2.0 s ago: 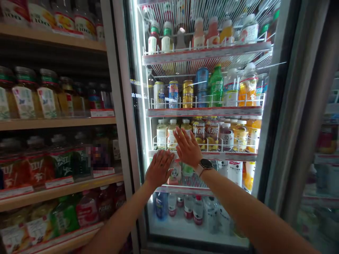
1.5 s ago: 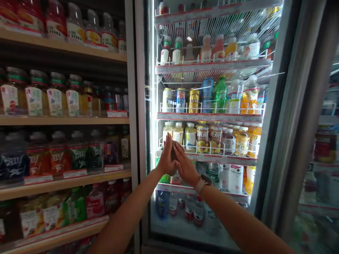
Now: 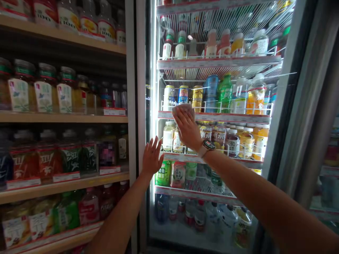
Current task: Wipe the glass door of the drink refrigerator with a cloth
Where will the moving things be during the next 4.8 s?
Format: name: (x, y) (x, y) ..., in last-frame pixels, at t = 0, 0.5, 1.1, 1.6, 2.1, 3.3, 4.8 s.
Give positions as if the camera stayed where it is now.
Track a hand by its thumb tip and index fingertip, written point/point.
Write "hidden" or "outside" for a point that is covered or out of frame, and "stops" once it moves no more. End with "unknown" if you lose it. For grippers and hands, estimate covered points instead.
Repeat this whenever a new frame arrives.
small pale grey cloth: (183, 114) (179, 180) (206, 154) (212, 157) (217, 155) (223, 191) (282, 160)
left hand: (164, 154)/(161, 141) (163, 154)/(161, 141) (171, 152)/(168, 139) (198, 151)/(198, 137) stops
right hand: (179, 126)/(173, 109) (184, 190)/(171, 187) (202, 168)/(193, 158) (216, 167)/(203, 159) (214, 167)/(206, 157) (229, 202)/(213, 195) (263, 170)/(268, 156)

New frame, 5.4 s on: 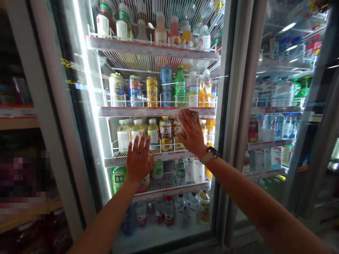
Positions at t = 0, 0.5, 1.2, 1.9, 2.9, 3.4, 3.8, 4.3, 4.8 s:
small pale grey cloth: (189, 118) (169, 185) (119, 165) (98, 128) (109, 128) (121, 197) (127, 113) (126, 197) (118, 123)
left hand: (154, 152)/(151, 139) (152, 153)/(149, 139) (98, 156)/(82, 141) (97, 159)/(84, 143) (95, 160)/(84, 144) unknown
right hand: (177, 132)/(178, 114) (171, 195)/(159, 191) (124, 180)/(106, 174) (101, 143)/(78, 132) (111, 141)/(87, 128) (128, 204)/(110, 207) (123, 131)/(109, 113) (131, 208)/(115, 206) (115, 139)/(97, 123)

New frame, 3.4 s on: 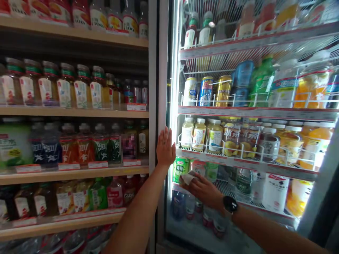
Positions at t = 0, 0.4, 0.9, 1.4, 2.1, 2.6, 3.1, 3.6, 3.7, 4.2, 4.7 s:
small pale grey cloth: (188, 180) (212, 107) (191, 182) (200, 115) (193, 168) (211, 139) (201, 176) (205, 129) (198, 148) (190, 146) (196, 142)
right hand: (192, 188)/(180, 184) (202, 123)/(199, 106) (194, 193)/(183, 185) (193, 129)/(187, 114) (196, 177)/(184, 170) (209, 152)/(202, 140) (206, 185)/(191, 178) (200, 141)/(195, 126) (196, 162)/(187, 151) (192, 158)/(181, 152) (196, 153)/(185, 142)

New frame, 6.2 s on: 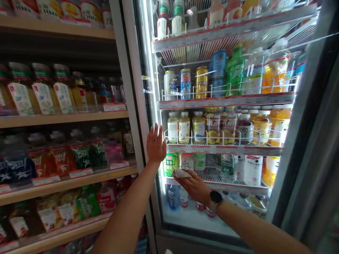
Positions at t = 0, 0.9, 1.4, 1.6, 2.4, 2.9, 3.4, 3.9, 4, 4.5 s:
small pale grey cloth: (182, 174) (177, 139) (176, 145) (178, 146) (189, 158) (183, 129) (187, 165) (184, 132) (184, 147) (179, 155)
left hand: (165, 140)/(161, 127) (165, 141)/(162, 127) (164, 140)/(161, 127) (172, 144)/(166, 130) (194, 151)/(192, 137) (199, 135)/(190, 119) (193, 167)/(192, 155) (197, 138)/(193, 124) (194, 150)/(188, 137) (186, 153)/(178, 141)
right hand: (186, 183)/(174, 178) (179, 151)/(166, 141) (179, 158)/(170, 143) (182, 152)/(174, 138) (203, 146)/(201, 131) (203, 145)/(205, 130) (202, 149)/(206, 134) stops

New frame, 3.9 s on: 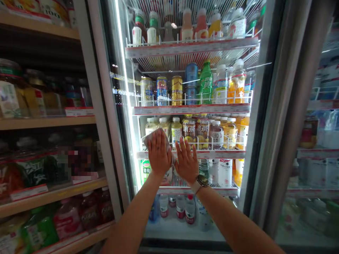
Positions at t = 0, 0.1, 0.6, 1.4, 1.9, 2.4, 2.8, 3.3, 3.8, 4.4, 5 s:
small pale grey cloth: (156, 140) (156, 155) (151, 164) (146, 184) (131, 138) (129, 175) (137, 181) (135, 143) (133, 179) (133, 137) (138, 181)
left hand: (169, 146)/(164, 132) (167, 157)/(160, 145) (160, 161)/(150, 149) (155, 181)/(145, 172) (134, 130)/(123, 119) (137, 172)/(126, 163) (145, 179)/(134, 171) (148, 142)/(135, 129) (142, 177)/(132, 167) (145, 134)/(131, 122) (150, 179)/(142, 168)
right hand: (175, 157)/(176, 142) (172, 158)/(176, 143) (173, 158)/(177, 143) (173, 159)/(176, 144) (173, 159)/(176, 145) (155, 157)/(154, 141) (156, 157)/(155, 142) stops

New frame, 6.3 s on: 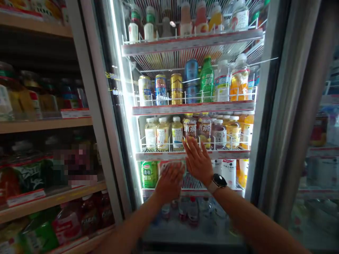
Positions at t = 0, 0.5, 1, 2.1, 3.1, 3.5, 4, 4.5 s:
small pale grey cloth: (171, 170) (161, 138) (198, 170) (227, 157) (235, 134) (221, 181) (187, 114) (192, 174)
left hand: (180, 183)/(185, 168) (171, 146)/(167, 130) (204, 179)/(214, 167) (231, 167)/(248, 154) (238, 144)/(257, 127) (224, 188)/(240, 180) (196, 120)/(199, 98) (197, 182)/(207, 172)
right hand: (186, 156)/(183, 142) (185, 155)/(183, 141) (217, 154)/(219, 139) (247, 151)/(255, 135) (248, 151)/(258, 134) (248, 152)/(256, 136) (248, 153)/(257, 137) (207, 159)/(206, 143)

